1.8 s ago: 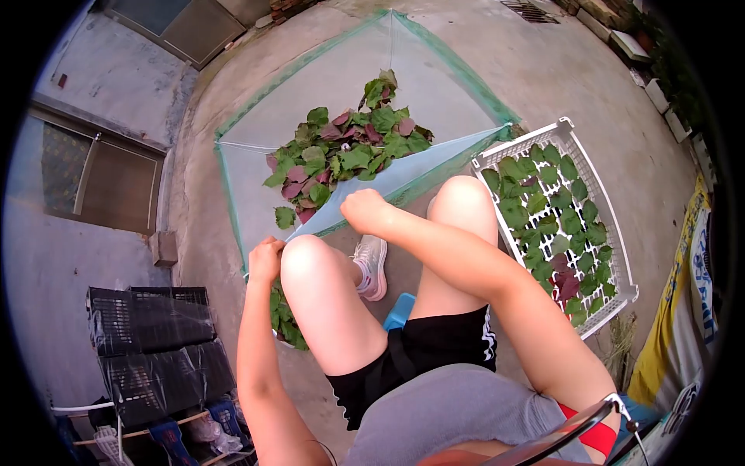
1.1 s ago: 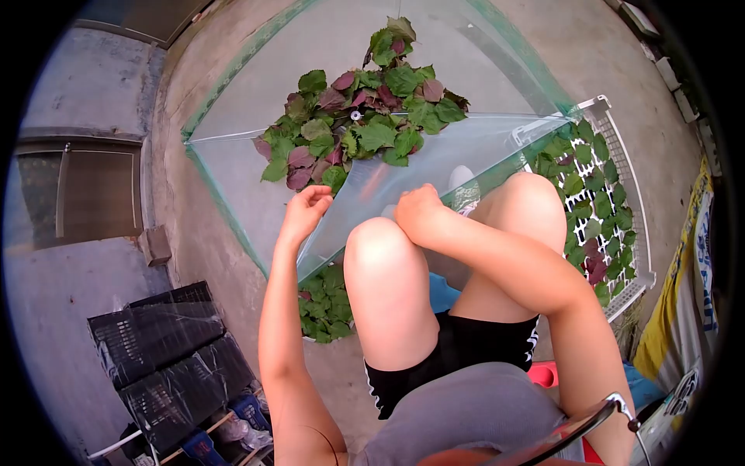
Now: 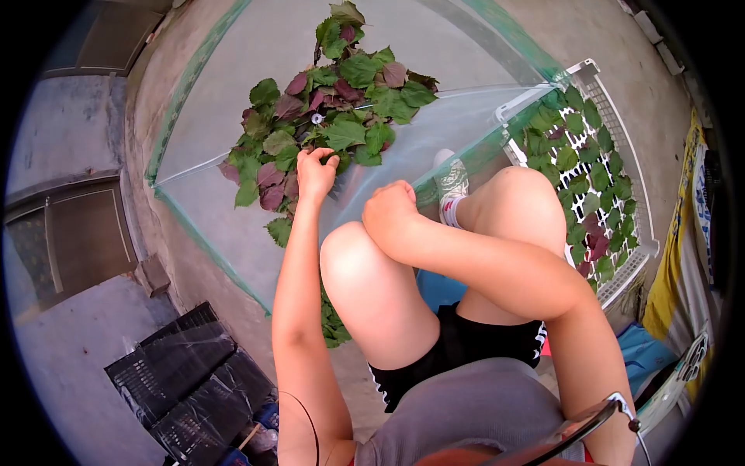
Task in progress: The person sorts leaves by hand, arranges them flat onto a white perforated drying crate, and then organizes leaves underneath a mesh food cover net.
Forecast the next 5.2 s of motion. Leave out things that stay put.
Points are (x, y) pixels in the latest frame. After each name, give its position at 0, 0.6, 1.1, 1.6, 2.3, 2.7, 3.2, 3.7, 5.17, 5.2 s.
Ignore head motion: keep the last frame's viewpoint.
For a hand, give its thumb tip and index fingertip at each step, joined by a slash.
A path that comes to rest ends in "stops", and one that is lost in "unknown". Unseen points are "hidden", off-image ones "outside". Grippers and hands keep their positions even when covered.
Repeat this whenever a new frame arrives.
green-edged mesh food cover: (318, 123) (317, 126) (344, 103) stops
serrated green leaf: (345, 133) (336, 140) (314, 181) (315, 124) (583, 196) (576, 199) stops
dark green leaf: hidden (323, 155) (305, 212) (288, 178) (391, 129) (414, 138) (485, 182) (528, 212) hidden hidden
left hand: (333, 157)/(326, 152) (323, 155)/(319, 150) (305, 229)/(299, 221) (254, 187)/(243, 169) (383, 120)/(379, 110) (410, 127)/(405, 115) (477, 174)/(482, 160) (515, 200)/(520, 190) (435, 148)/(431, 132) (431, 145)/(426, 130)
right hand: (396, 227)/(390, 218) (388, 231)/(382, 224) (316, 172)/(327, 171) (358, 125)/(360, 121) (595, 209)/(596, 207) (589, 212)/(595, 211) (550, 219)/(555, 187) (551, 231)/(550, 212) (611, 172)/(610, 149) (599, 169)/(594, 142)

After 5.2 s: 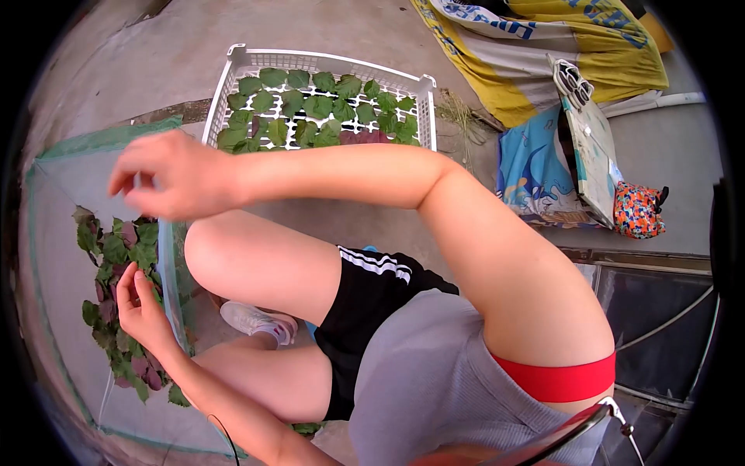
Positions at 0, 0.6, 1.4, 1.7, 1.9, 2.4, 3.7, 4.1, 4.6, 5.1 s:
green-edged mesh food cover: (112, 291) (112, 291) (112, 286) (114, 288) (118, 291) (125, 290) (129, 305) stops
small rounded green leaf: hidden hidden hidden hidden hidden hidden (85, 331) (80, 332) (86, 322) (64, 315)
large green leaf: hidden hidden hidden hidden hidden (105, 321) (86, 337) (81, 344) (88, 344) (81, 344)
green leaf with grey-purple underside: hidden hidden hidden hidden hidden hidden (102, 340) (109, 350) (108, 354) (105, 347)
left hand: (135, 274)/(131, 265) (150, 336)/(131, 323) (137, 284)/(112, 277) (117, 291)/(112, 294) (98, 303)/(95, 298) (109, 316)/(99, 317) (91, 356)/(89, 339) (96, 360)/(94, 345) stops
right hand: (132, 197)/(119, 191) (135, 363)/(120, 357) (162, 363)/(147, 353) (153, 362)/(140, 350) (159, 363)/(147, 351) (167, 367)/(155, 357) (84, 317)/(68, 300) (74, 328)/(68, 329) (74, 296)/(72, 296) (75, 327)/(78, 319)

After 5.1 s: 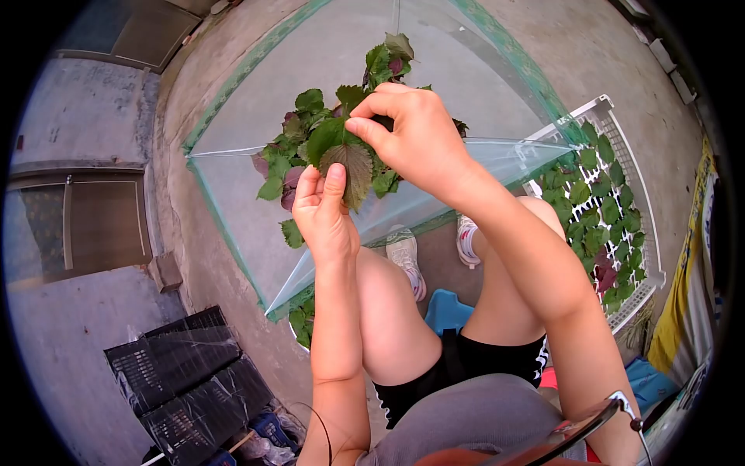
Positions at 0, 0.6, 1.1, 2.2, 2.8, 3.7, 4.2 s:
small rounded green leaf: (353, 100) (362, 88) (392, 88) (358, 135) (374, 118) (594, 122) (599, 118)
large green leaf: (328, 137) (338, 125) (354, 110) (340, 166) (342, 156) (377, 167) (383, 166)
green leaf with grey-purple underside: (348, 171) (351, 165) (300, 169) hidden (374, 192) hidden hidden
left hand: (333, 168)/(328, 154) (337, 170)/(328, 157) (280, 182)/(282, 174) (308, 169)/(318, 156) (323, 158)/(330, 151) (346, 165)/(349, 162) (355, 162)/(357, 155)
right hand: (356, 125)/(364, 124) (359, 108)/(361, 105) (377, 84)/(376, 83) (345, 144)/(348, 145) (413, 111)/(410, 105) (601, 120)/(602, 120) (609, 121)/(609, 123)

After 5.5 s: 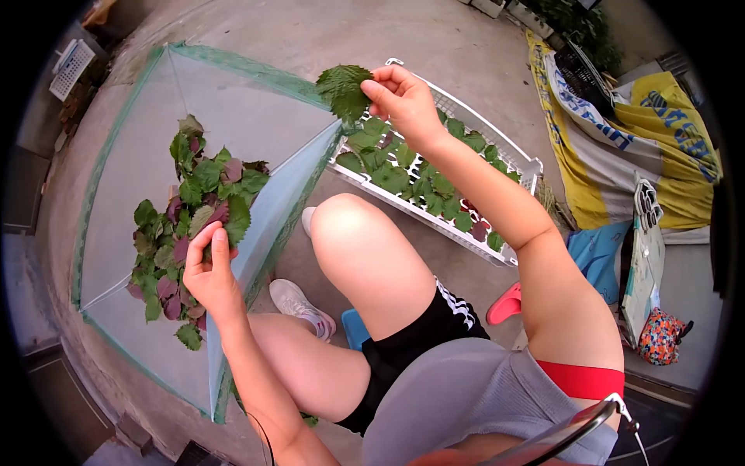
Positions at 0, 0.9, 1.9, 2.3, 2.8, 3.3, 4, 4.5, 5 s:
large green leaf: (345, 91) (417, 137) stops
oval green leaf: (236, 219) (243, 211) (358, 140) (499, 197) (502, 206) stops
small dark olive leaf: hidden hidden (523, 176) (523, 176) (512, 158) stops
green leaf with grey-purple underside: (205, 221) (216, 208) (210, 234) (212, 235) (212, 248) (211, 244) (216, 220) (237, 236) (426, 148)
left hand: (217, 231)/(217, 224) (229, 222)/(224, 214) (211, 241)/(200, 229) (211, 237)/(201, 228) (202, 240)/(190, 231) (203, 233)/(193, 226) (224, 229)/(198, 216) (227, 249)/(226, 251) (226, 246)/(214, 236)
right hand: (366, 85)/(366, 83) (422, 136)/(432, 132) (375, 143)/(371, 139) (499, 183)/(498, 182) (513, 164)/(515, 164) (515, 163)/(519, 164) (469, 141)/(477, 127) (281, 215)/(274, 203) (442, 148)/(441, 142)

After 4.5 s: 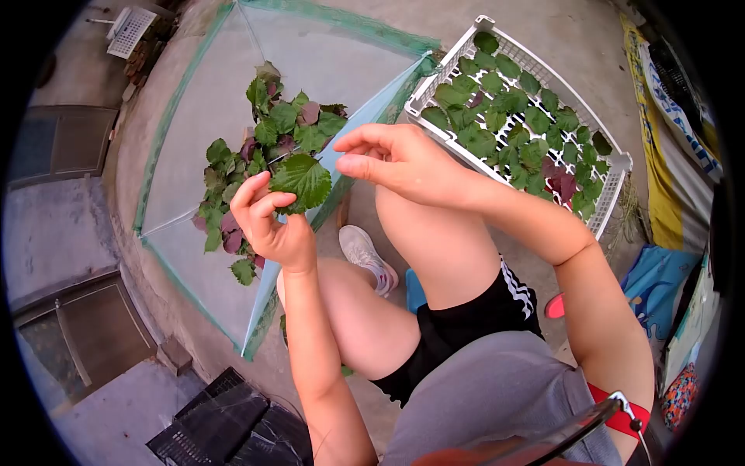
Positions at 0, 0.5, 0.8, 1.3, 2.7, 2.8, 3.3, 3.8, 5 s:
green leaf with grey-purple underside: (300, 182) (515, 114) (606, 173) (604, 175) (611, 182) (610, 181) (610, 181) (610, 180) hidden
left hand: (288, 194)/(286, 196) (287, 191)/(276, 180) (276, 191)/(265, 178) (279, 186)/(270, 175) (286, 180)/(280, 170) (285, 181)/(279, 170) (286, 181)/(279, 170) (285, 182)/(278, 169) (308, 178)/(301, 169)
right hand: (346, 165)/(342, 151) (533, 118)/(532, 111) (613, 176)/(616, 176) (614, 177)/(616, 179) (619, 180)/(620, 177) (619, 179)/(620, 177) (618, 180)/(623, 178) (620, 180)/(620, 177) (593, 130)/(593, 126)

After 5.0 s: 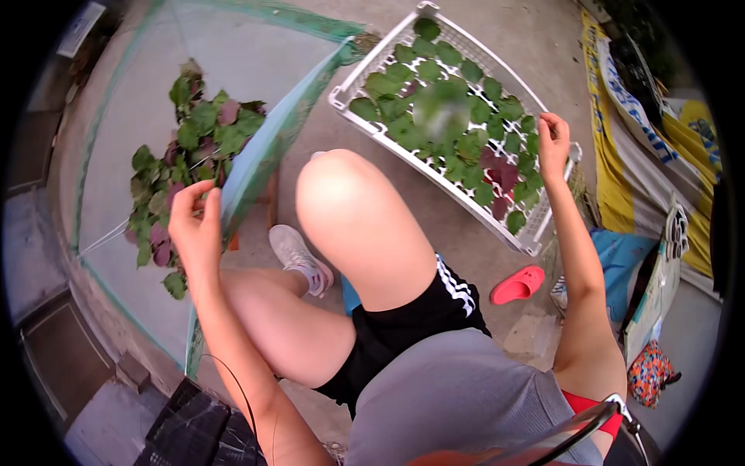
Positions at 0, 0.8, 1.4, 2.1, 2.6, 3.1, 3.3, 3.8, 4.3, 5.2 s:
green-edged mesh food cover: (190, 169) (179, 182) (181, 175) stops
broad olive-green leaf: hidden hidden (164, 187) (153, 199) (150, 210) (133, 228) (135, 230) (128, 239) (104, 196) (417, 68)
green and purple leaves: hidden hidden (160, 194) (139, 205) (126, 207) (125, 238) (126, 240) (156, 245) (156, 220) (167, 192)
left hand: (217, 192)/(210, 183) (202, 241)/(205, 231) (182, 184)/(173, 179) (135, 194)/(140, 192) (124, 208)/(130, 199) (133, 249)/(124, 225) (129, 247)/(115, 227) (131, 227)/(141, 217) (134, 212)/(140, 222) (150, 196)/(155, 209)
right hand: (540, 121)/(541, 117) (250, 234)/(241, 219) (247, 251)/(229, 230) (235, 239)/(218, 222) (150, 205)/(154, 179) (133, 194)/(138, 204) (132, 209)/(143, 207) (131, 218)/(136, 209) (119, 178)/(131, 164) (428, 64)/(431, 64)

